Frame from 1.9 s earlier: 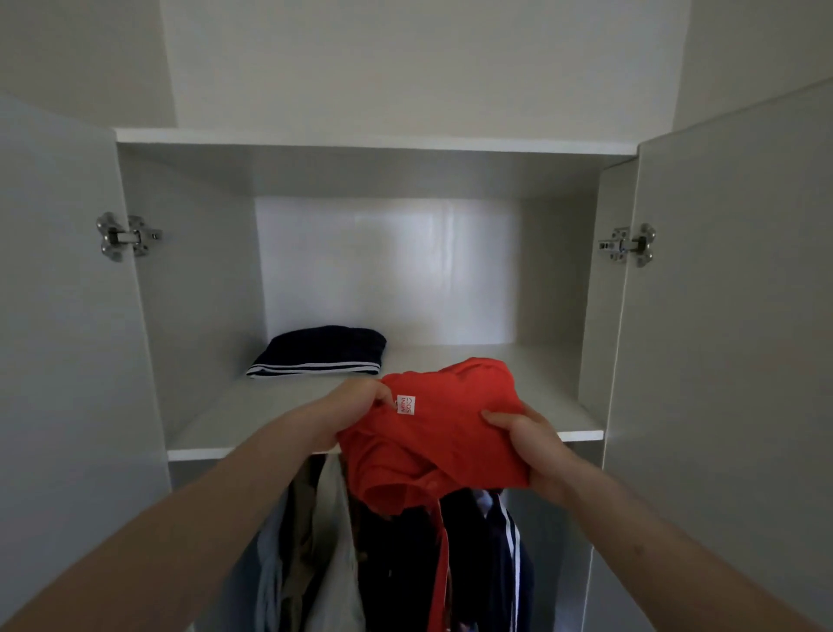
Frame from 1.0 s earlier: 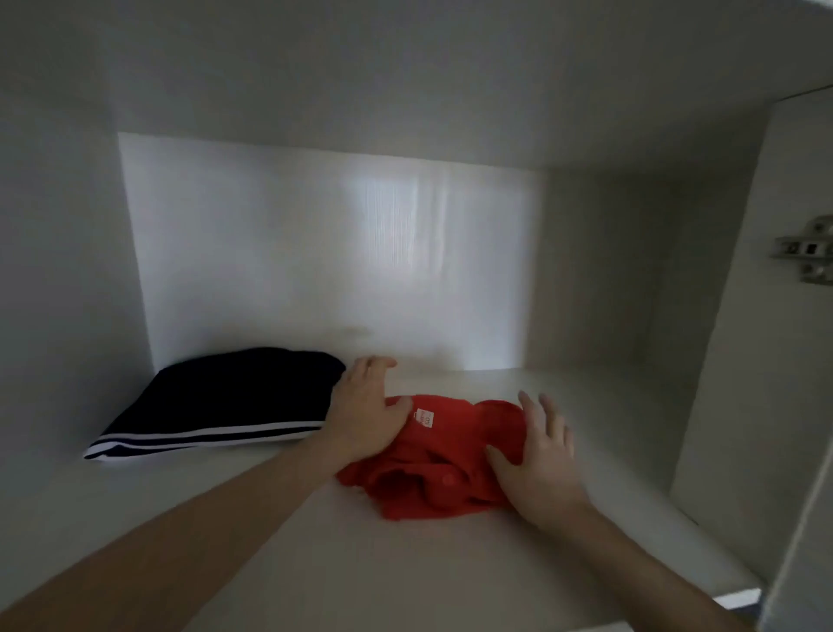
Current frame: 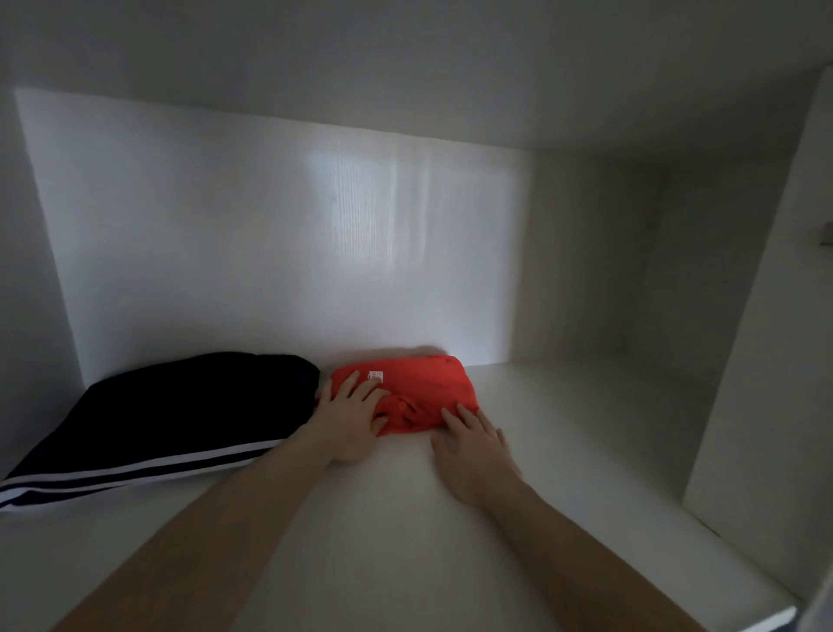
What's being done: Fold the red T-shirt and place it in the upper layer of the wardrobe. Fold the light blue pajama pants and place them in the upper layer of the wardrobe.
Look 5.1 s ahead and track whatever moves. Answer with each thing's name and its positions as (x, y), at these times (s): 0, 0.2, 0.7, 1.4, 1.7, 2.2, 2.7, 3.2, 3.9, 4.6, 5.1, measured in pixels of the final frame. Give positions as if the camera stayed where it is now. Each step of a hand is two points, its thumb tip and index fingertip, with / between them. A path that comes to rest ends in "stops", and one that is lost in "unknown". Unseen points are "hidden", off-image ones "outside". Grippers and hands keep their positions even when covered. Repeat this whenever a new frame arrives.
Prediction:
left hand: (384, 413)/(384, 387) (386, 415)/(385, 385) (446, 491)/(463, 417) unknown
right hand: (435, 432)/(445, 403) (436, 433)/(446, 402) (512, 531)/(527, 453) unknown

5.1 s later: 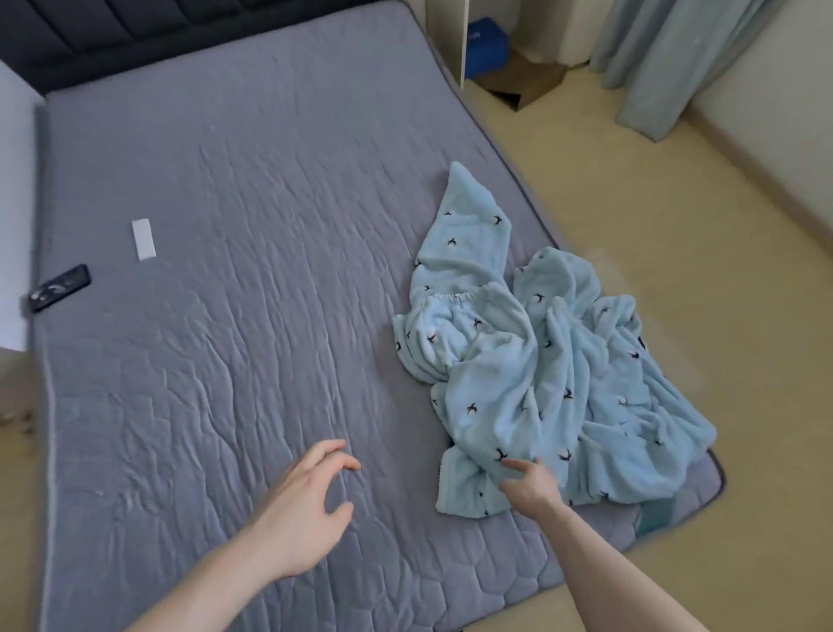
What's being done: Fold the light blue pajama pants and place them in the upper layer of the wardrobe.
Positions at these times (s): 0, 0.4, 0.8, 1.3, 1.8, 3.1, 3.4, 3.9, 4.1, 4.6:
light blue pajama pants: (479, 365) (457, 356) (392, 547) outside (21, 531) outside outside outside (157, 588) outside
left hand: (352, 496)/(361, 464) (308, 548)/(324, 507) outside/(127, 531) outside unknown
right hand: (507, 481)/(506, 460) (510, 432)/(500, 440) unknown

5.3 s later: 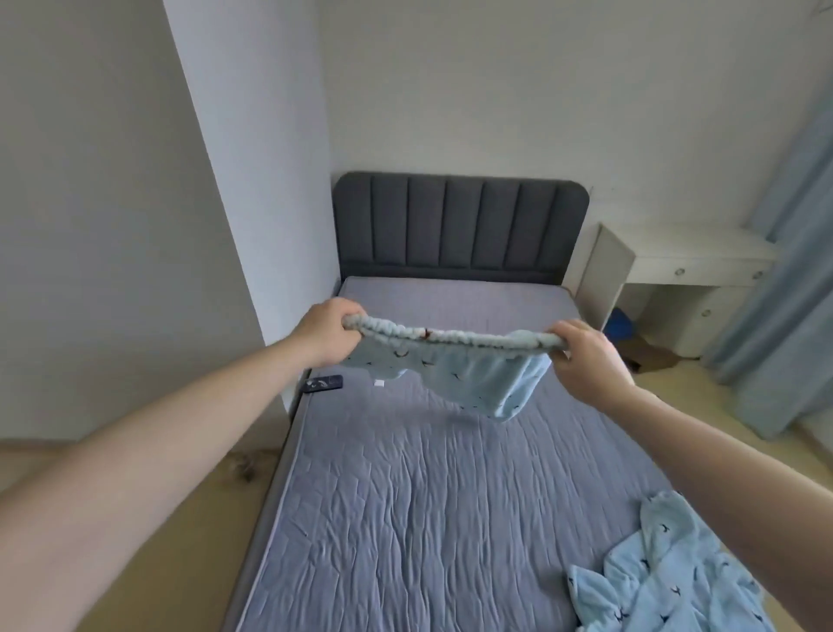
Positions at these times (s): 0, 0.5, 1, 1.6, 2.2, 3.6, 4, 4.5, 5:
light blue pajama pants: (456, 367) (415, 551) (417, 582) (450, 572) (456, 559) (451, 534) (450, 516) (456, 520) (454, 511)
left hand: (348, 334)/(356, 339) (340, 618)/(345, 630) outside outside outside (406, 540)/(371, 514) (420, 542)/(366, 518) (417, 543)/(365, 525) (418, 541)/(368, 516)
right hand: (554, 350)/(545, 345) outside outside outside outside (432, 517)/(438, 493) (438, 473)/(436, 476) (467, 483)/(463, 459) (465, 464)/(464, 461)

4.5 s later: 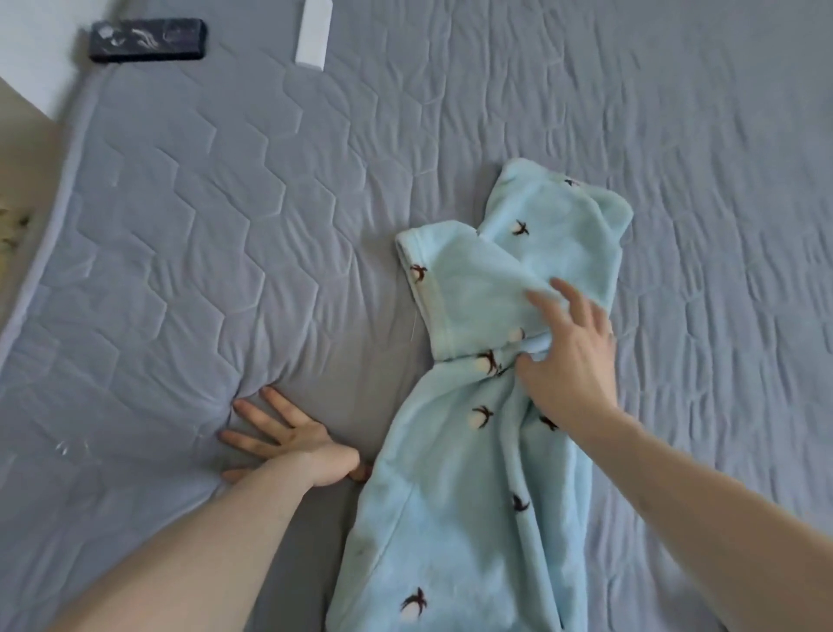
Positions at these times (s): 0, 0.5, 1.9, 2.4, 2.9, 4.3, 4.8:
light blue pajama pants: (482, 450) (481, 439) (477, 574) outside outside outside outside
left hand: (374, 465)/(256, 407) (378, 457)/(256, 398) (336, 586)/(295, 518) outside outside outside outside
right hand: (528, 356)/(529, 289) (537, 312)/(535, 302) outside outside outside outside unknown

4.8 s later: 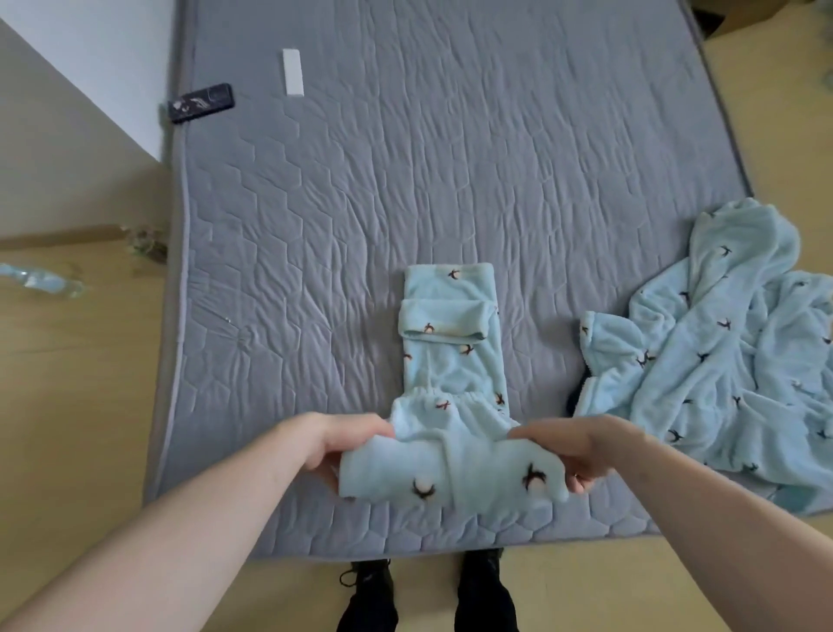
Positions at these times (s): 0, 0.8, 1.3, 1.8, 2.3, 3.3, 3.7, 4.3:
light blue pajama pants: (450, 417) (444, 327) (472, 371) (484, 380) (487, 384) (470, 471) outside hidden
left hand: (392, 452)/(388, 479) (435, 341)/(399, 342) (511, 434)/(493, 439) (469, 352)/(429, 319) (468, 354)/(471, 351) (363, 451)/(375, 440) outside unknown
right hand: (504, 458)/(525, 485) (473, 370)/(525, 390) (529, 402)/(546, 396) (522, 402)/(541, 397) (532, 404)/(536, 398) (554, 415)/(540, 395) outside/(93, 559) unknown

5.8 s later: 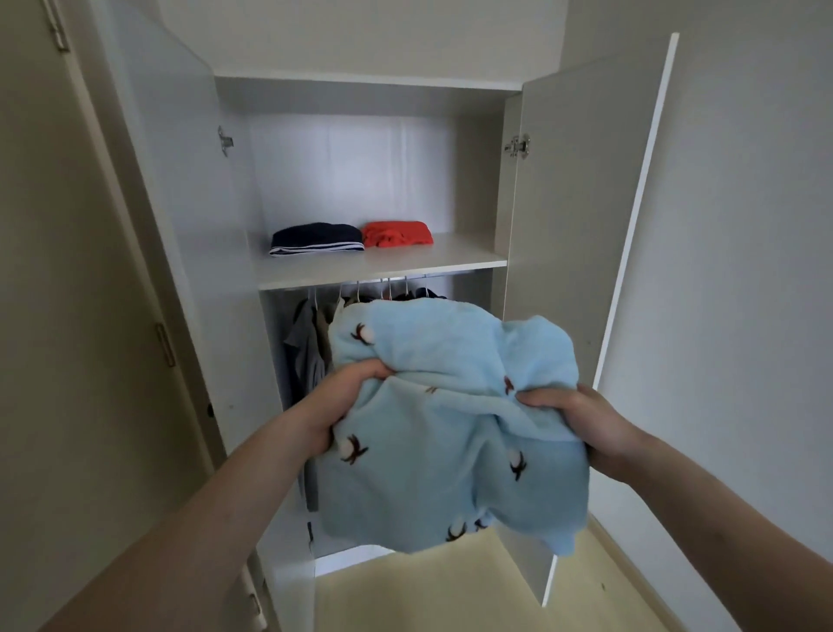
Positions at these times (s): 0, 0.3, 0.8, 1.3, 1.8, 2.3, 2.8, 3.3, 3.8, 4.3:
light blue pajama pants: (453, 424) (452, 344) (441, 266) (423, 230) (425, 237) (443, 225) (455, 220) (456, 224) (451, 216) (434, 205)
left hand: (394, 378)/(404, 377) (408, 309)/(414, 312) (411, 239)/(413, 245) (399, 206)/(402, 217) (404, 215)/(401, 230) (434, 212)/(430, 219) (446, 211)/(438, 217) (424, 245)/(415, 236) (423, 243)/(415, 236) (437, 246)/(439, 231)
right hand: (521, 401)/(510, 387) (503, 324)/(498, 317) (477, 245)/(473, 246) (446, 214)/(452, 219) (410, 228)/(431, 222) (437, 237)/(458, 224) (450, 229)/(468, 224) (456, 231)/(465, 214) (453, 239)/(458, 230) (448, 250)/(456, 242)

